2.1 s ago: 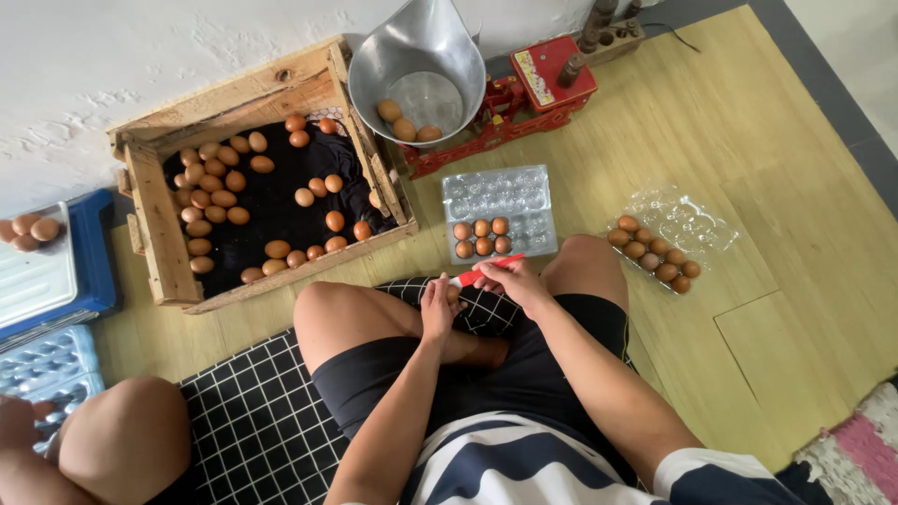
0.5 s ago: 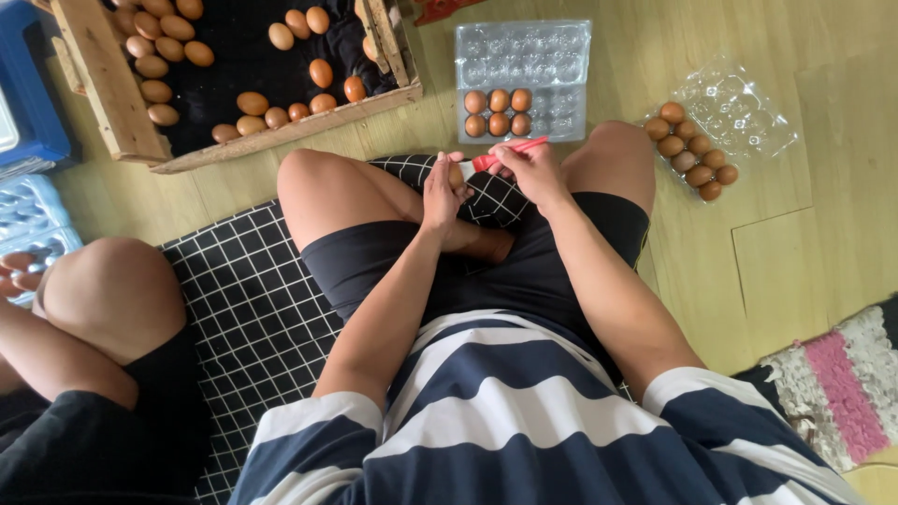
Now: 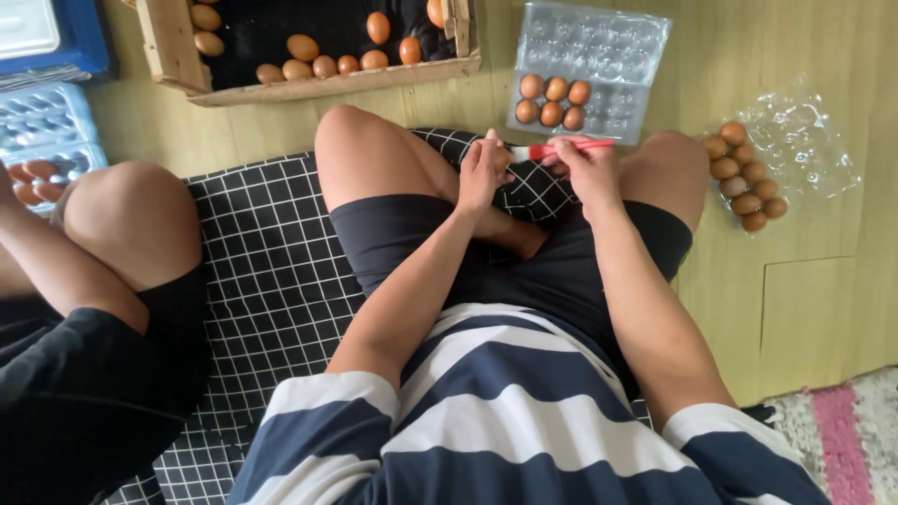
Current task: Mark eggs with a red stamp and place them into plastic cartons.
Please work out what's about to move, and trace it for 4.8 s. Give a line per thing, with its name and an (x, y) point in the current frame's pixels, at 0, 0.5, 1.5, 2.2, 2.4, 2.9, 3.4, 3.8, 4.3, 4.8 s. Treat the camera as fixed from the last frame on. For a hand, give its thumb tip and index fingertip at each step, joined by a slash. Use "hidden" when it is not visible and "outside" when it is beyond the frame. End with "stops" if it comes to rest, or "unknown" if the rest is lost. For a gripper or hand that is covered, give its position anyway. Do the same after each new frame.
red-handled brush with white tip: (553, 149) (547, 150) (534, 164) (536, 177) (536, 167) (544, 149) (536, 155) (526, 166) (532, 162) (534, 170)
left hand: (494, 131)/(504, 145) (498, 143)/(503, 146) (521, 148)/(519, 160) (512, 144)/(517, 156) (503, 137)/(515, 160) (501, 139)/(506, 146) (501, 138)/(513, 149) (498, 142)/(502, 150) (496, 139)/(508, 147) (504, 143)/(512, 152)
right hand: (557, 140)/(551, 138) (549, 143)/(541, 140) (551, 172)/(550, 181) (544, 161)/(559, 171) (545, 151)/(556, 169) (552, 142)/(557, 167) (546, 151)/(555, 169) (532, 160)/(542, 170) (538, 155)/(554, 164) (540, 168)/(555, 174)

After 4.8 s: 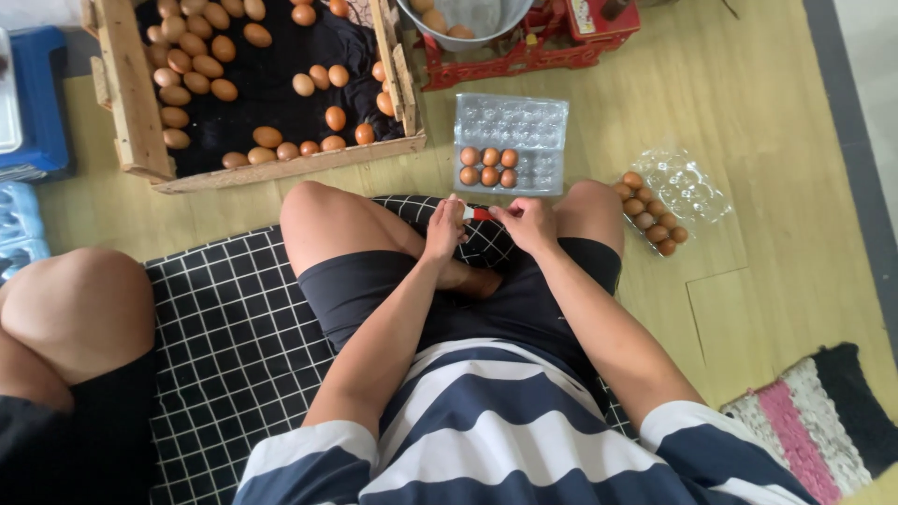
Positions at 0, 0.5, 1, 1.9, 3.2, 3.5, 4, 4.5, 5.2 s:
brown egg: (459, 219) (456, 218) (460, 216) (461, 227) (453, 215) (451, 214) (440, 208) (447, 216) (452, 213)
left hand: (455, 196)/(463, 204) (453, 194)/(460, 203) (458, 187)/(466, 203) (453, 197)/(462, 204) (453, 193)/(459, 201) (448, 196)/(453, 204) (450, 191)/(446, 196) (441, 190)/(451, 206) (438, 191)/(453, 199)

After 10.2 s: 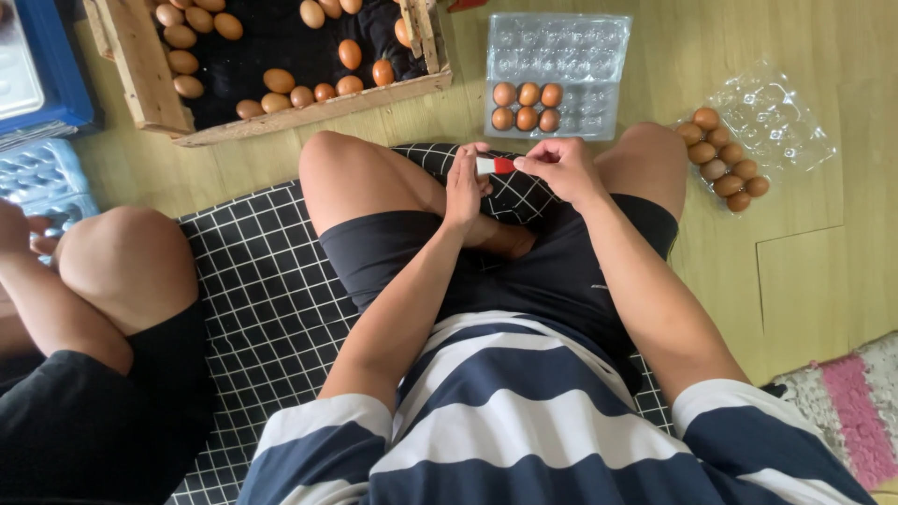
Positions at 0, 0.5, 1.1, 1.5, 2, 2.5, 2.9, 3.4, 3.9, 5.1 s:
red-handled brush with white tip: (507, 166) (506, 171) (509, 170) (515, 165) (510, 165) (514, 159) (521, 164) (546, 154) (553, 133) (546, 165)
brown egg: (477, 171) (481, 181) (482, 180) (488, 179) (485, 176) (489, 168) (486, 165) (487, 161) (499, 151) (489, 174)
left hand: (471, 149)/(488, 149) (471, 149)/(484, 159) (478, 157)/(487, 162) (482, 158)/(487, 169) (475, 154)/(492, 155) (503, 173)/(491, 150) (503, 178)/(487, 153) (506, 171)/(494, 151) (533, 157)/(519, 129) (524, 177)/(501, 167)
right hand: (516, 164)/(521, 160) (513, 168)/(520, 165) (518, 169)/(524, 165) (522, 159)/(535, 159) (520, 164)/(528, 162) (523, 156)/(530, 155) (529, 163)/(542, 161) (548, 153)/(552, 154) (564, 131)/(571, 131) (549, 164)/(557, 161)

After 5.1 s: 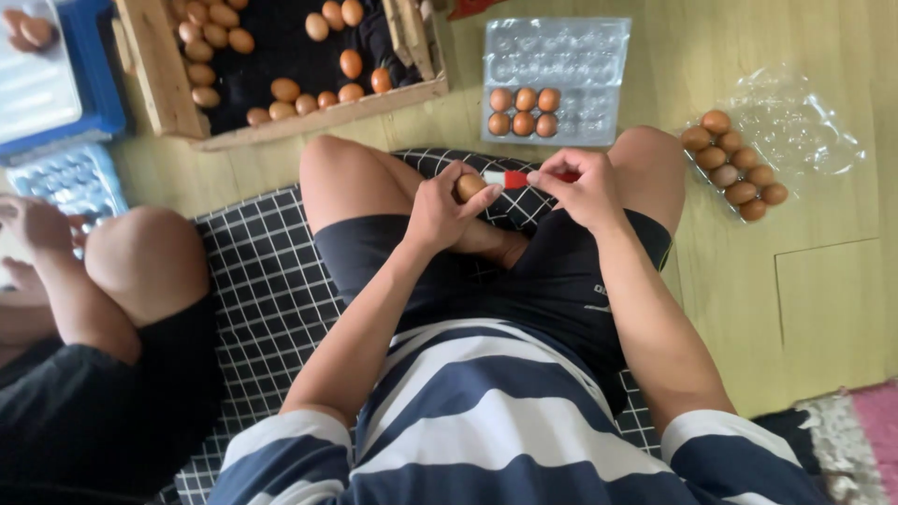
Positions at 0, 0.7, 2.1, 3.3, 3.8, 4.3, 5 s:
red-handled brush with white tip: (522, 180) (513, 177) (541, 152) (614, 103) (479, 159) (472, 186) (469, 166)
brown egg: (471, 187) (464, 187) (488, 170) (567, 104) stops
left hand: (497, 192)/(477, 181) (492, 187)/(474, 192) (511, 181)/(499, 146) (506, 163)/(497, 160) (453, 226)/(440, 201) (374, 213)/(353, 191) (378, 185)/(338, 158)
right hand: (525, 179)/(533, 176) (520, 175)/(530, 172) (546, 152)/(557, 148) (627, 102)/(629, 119) (472, 174)/(495, 173) (475, 211)/(487, 204) (456, 197)/(489, 191)

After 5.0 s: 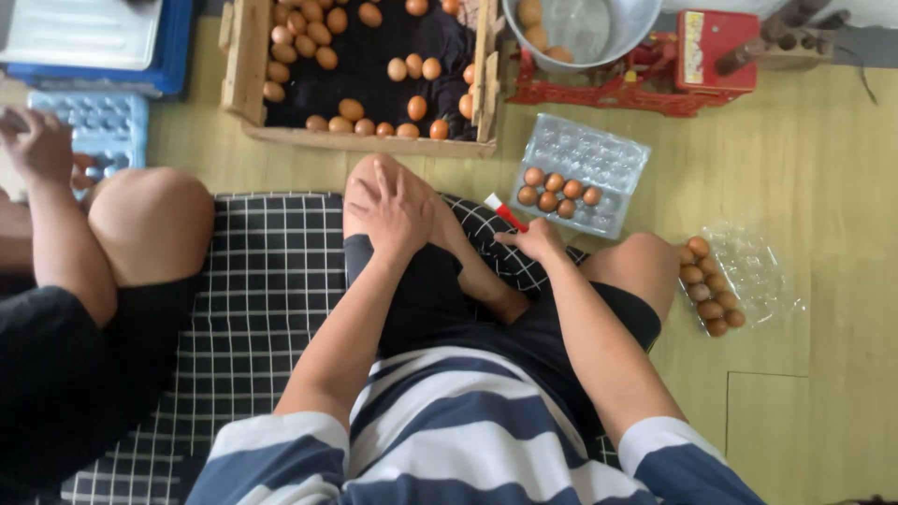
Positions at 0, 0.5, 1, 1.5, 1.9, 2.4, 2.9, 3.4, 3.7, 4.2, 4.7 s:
red-handled brush with white tip: (509, 216) (640, 214) (568, 192) (558, 191) (555, 171) (541, 184) (548, 189) (587, 203) (551, 202) (519, 218) (519, 223)
brown egg: (529, 11) (529, 11) hidden hidden hidden outside (458, 221) (465, 213) (485, 216) stops
left hand: (432, 208)/(402, 174) (400, 281)/(359, 236) (435, 289)/(380, 312) (532, 24)/(538, 28) outside outside (461, 216)/(468, 213) (457, 197)/(478, 203) (478, 202)/(493, 205) (478, 200)/(492, 205) (489, 201)/(492, 222)
right hand: (493, 239)/(518, 243) (614, 198)/(596, 224) (534, 204)/(547, 224) (542, 207)/(546, 228) (541, 181)/(544, 197) (527, 192)/(532, 214) (558, 194)/(533, 224) (597, 208)/(560, 230) (556, 208)/(535, 229) (525, 209)/(532, 229) (527, 221)/(540, 232)

